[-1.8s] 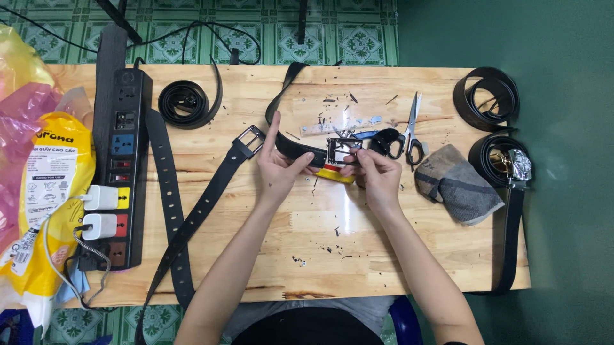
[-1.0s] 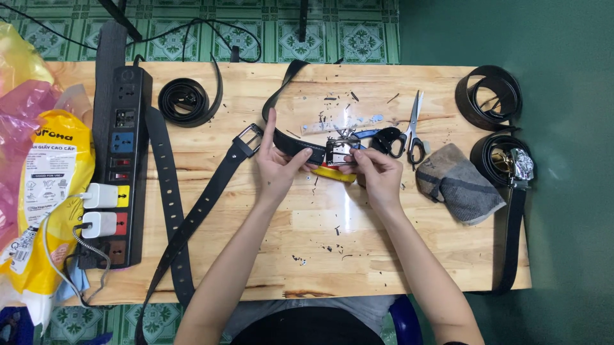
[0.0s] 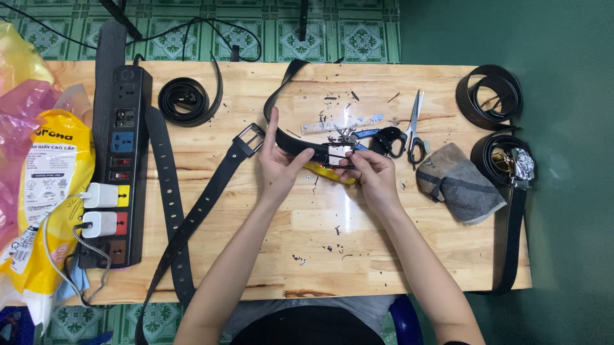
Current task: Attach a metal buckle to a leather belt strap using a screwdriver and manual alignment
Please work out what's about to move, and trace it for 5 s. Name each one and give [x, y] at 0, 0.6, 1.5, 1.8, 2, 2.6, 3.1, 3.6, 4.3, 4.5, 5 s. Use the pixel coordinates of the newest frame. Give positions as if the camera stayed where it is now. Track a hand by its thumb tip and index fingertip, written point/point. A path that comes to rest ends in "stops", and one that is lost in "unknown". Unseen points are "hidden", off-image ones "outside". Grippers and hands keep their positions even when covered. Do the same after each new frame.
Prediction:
black leather belt strap: [270, 119] [262, 112] [270, 115] [272, 112] [274, 112] [274, 113] [277, 112] [281, 115] [281, 114] [281, 113] [291, 117]
metal belt buckle: [340, 155] [341, 154] [336, 158] [338, 159] [333, 162] [327, 173] [324, 174] [322, 177] [324, 163] [325, 162] [323, 175]
left hand: [312, 152]/[269, 109] [302, 143]/[256, 105] [316, 150]/[269, 104] [319, 156]/[276, 105] [323, 156]/[276, 103] [322, 155]/[274, 103] [326, 160]/[275, 112] [329, 162]/[279, 115] [325, 159]/[289, 113] [318, 155]/[285, 111] [328, 167]/[300, 114]
right hand: [353, 157]/[348, 154] [355, 158]/[353, 153] [346, 164]/[348, 161] [348, 163]/[361, 152] [337, 170]/[349, 161] [338, 171]/[341, 175] [334, 171]/[338, 181] [331, 173]/[332, 179] [331, 172]/[331, 165] [335, 168]/[342, 150] [332, 168]/[346, 153]

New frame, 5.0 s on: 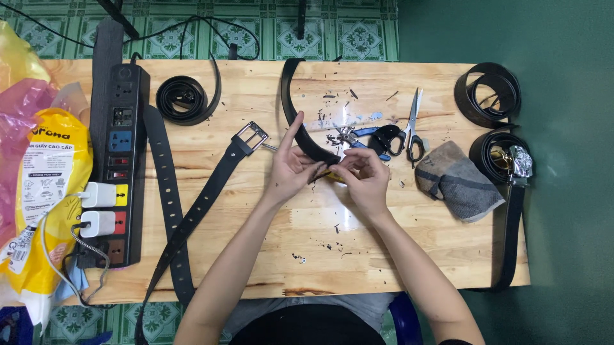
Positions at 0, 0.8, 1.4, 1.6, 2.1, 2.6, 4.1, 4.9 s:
metal belt buckle: [322, 172] [316, 175] [315, 179] [317, 180] [334, 162] [334, 159] [337, 173] [343, 161]
left hand: [328, 165]/[299, 111] [329, 172]/[292, 111] [322, 169]/[292, 110] [316, 171]/[295, 113] [326, 167]/[305, 112] [321, 161]/[298, 112] [309, 152]/[291, 121] [317, 162]/[324, 151]
right hand: [331, 166]/[346, 151] [333, 162]/[335, 153] [337, 162]/[339, 154] [333, 164]/[336, 157] [333, 165]/[337, 153] [335, 162]/[339, 153] [341, 185]/[349, 171] [359, 172]/[361, 161]

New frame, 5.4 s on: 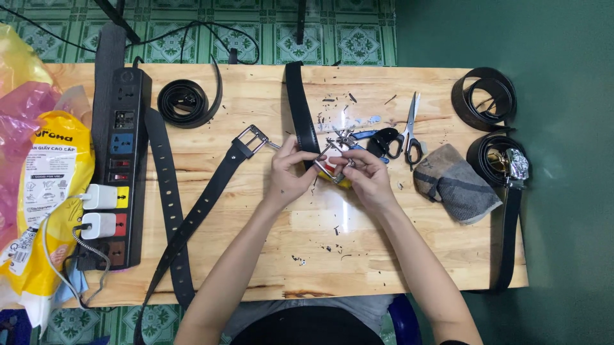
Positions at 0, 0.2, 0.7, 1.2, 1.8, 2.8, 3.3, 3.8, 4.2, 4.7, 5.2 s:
metal belt buckle: [333, 162] [335, 157] [333, 157] [333, 157] [336, 164] [349, 157] [344, 162] [336, 166] [337, 164] [334, 162] [336, 156]
left hand: [323, 163]/[322, 158] [320, 161]/[321, 158] [322, 162]/[324, 158] [320, 160]/[322, 155] [325, 169]/[323, 162] [312, 152]/[317, 138] [315, 164]/[320, 139] [324, 163]/[324, 153] [325, 165]/[325, 156] [322, 157]/[322, 152] [323, 162]/[322, 155]
right hand: [342, 169]/[343, 153] [342, 167]/[343, 145] [336, 167]/[341, 145] [334, 169]/[337, 152] [331, 174]/[339, 168] [336, 166]/[354, 167] [334, 175]/[341, 162] [326, 183]/[327, 172] [337, 168]/[342, 156] [338, 175]/[347, 153] [337, 165]/[346, 145]

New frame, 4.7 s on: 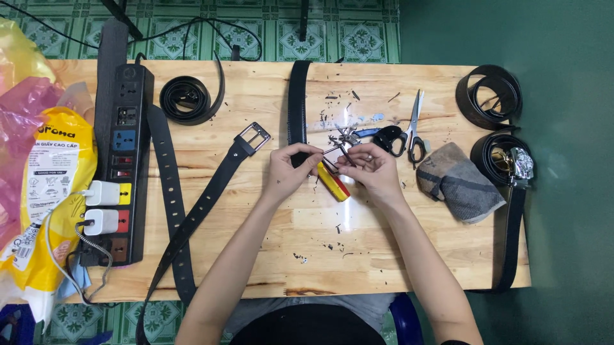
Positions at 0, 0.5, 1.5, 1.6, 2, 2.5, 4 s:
left hand: [324, 154]/[324, 150] [325, 159]/[324, 153] [324, 161]/[318, 153] [326, 163]/[320, 155] [331, 171]/[325, 162] [328, 166]/[320, 163] [329, 164]/[322, 149]
right hand: [340, 173]/[350, 150] [340, 163]/[349, 142] [334, 171]/[335, 154] [336, 170]/[337, 153] [343, 161]/[348, 143] [340, 163]/[347, 145] [347, 158]/[344, 144]

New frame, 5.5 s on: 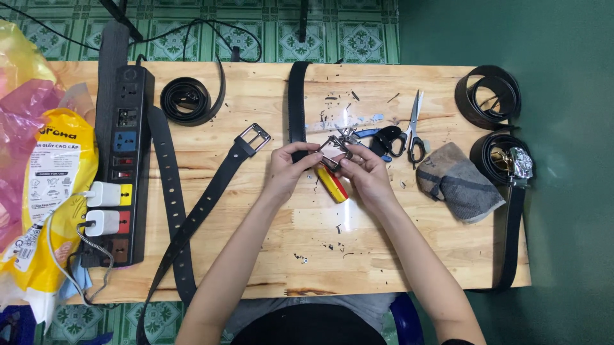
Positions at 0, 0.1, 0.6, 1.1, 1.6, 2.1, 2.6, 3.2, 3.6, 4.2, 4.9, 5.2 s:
metal belt buckle: [333, 152] [333, 153] [330, 156] [330, 155] [332, 155] [331, 156] [330, 156] [331, 158] [335, 167] stops
left hand: [323, 156]/[318, 145] [323, 156]/[316, 144] [323, 158]/[315, 146] [327, 165]/[319, 146] [323, 156]/[316, 145] [322, 157]/[315, 150] [324, 157]/[315, 147] [324, 160]/[314, 146] [329, 172]/[320, 150] [329, 166]/[319, 149] stops

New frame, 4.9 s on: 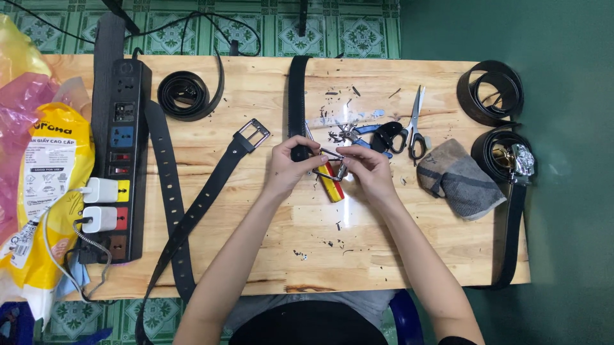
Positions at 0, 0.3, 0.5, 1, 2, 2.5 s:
metal belt buckle: [331, 164] [331, 164] [332, 164] [341, 155] [340, 157] [336, 158]
left hand: [327, 160]/[317, 144] [329, 160]/[319, 144] [329, 160]/[319, 144] [323, 150]/[325, 145] [299, 161]/[323, 145] [324, 158]/[324, 148]
right hand: [342, 160]/[337, 146] [341, 160]/[341, 148] [343, 160]/[343, 147] [353, 152]/[355, 143] [353, 155]/[354, 145] [348, 155]/[350, 145]

